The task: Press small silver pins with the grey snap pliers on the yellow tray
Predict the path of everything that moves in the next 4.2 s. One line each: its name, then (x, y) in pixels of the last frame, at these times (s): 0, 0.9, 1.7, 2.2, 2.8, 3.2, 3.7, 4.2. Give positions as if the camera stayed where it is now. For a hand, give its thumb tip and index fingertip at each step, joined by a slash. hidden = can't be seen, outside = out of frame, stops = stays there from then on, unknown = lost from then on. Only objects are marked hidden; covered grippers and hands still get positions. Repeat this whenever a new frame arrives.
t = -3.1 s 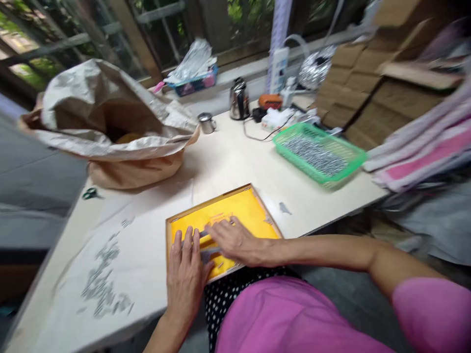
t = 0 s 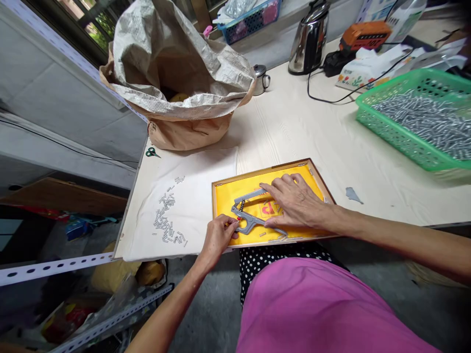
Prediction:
grey snap pliers: (249, 216) (250, 217) (249, 205) (257, 202) (266, 208) (261, 215) (253, 218) (252, 220)
left hand: (238, 221)/(237, 226) (238, 222)/(233, 213) (247, 208)/(245, 201) (264, 216)/(269, 210) (179, 235)/(179, 242) (189, 232)/(193, 233) (238, 225)/(238, 227) (244, 227)/(239, 229)
right hand: (263, 221)/(262, 188) (268, 220)/(258, 193) (259, 202)/(254, 202) (272, 201)/(273, 188) (292, 185)/(294, 184) (284, 188)/(291, 190) (270, 190)/(278, 191) (264, 220)/(263, 190)

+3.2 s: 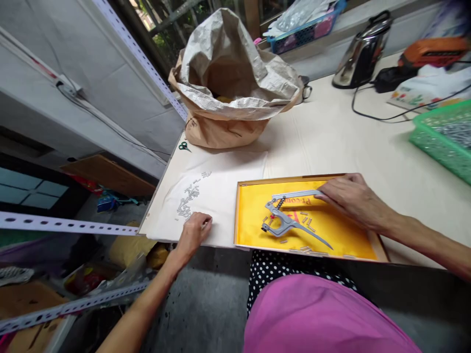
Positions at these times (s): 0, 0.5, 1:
grey snap pliers: (286, 220) (279, 221) (277, 222)
left hand: (211, 221)/(214, 223) (260, 225)/(259, 227) (265, 229)/(260, 230)
right hand: (318, 196)/(324, 200) (301, 196)/(309, 199) (290, 224)/(293, 195)

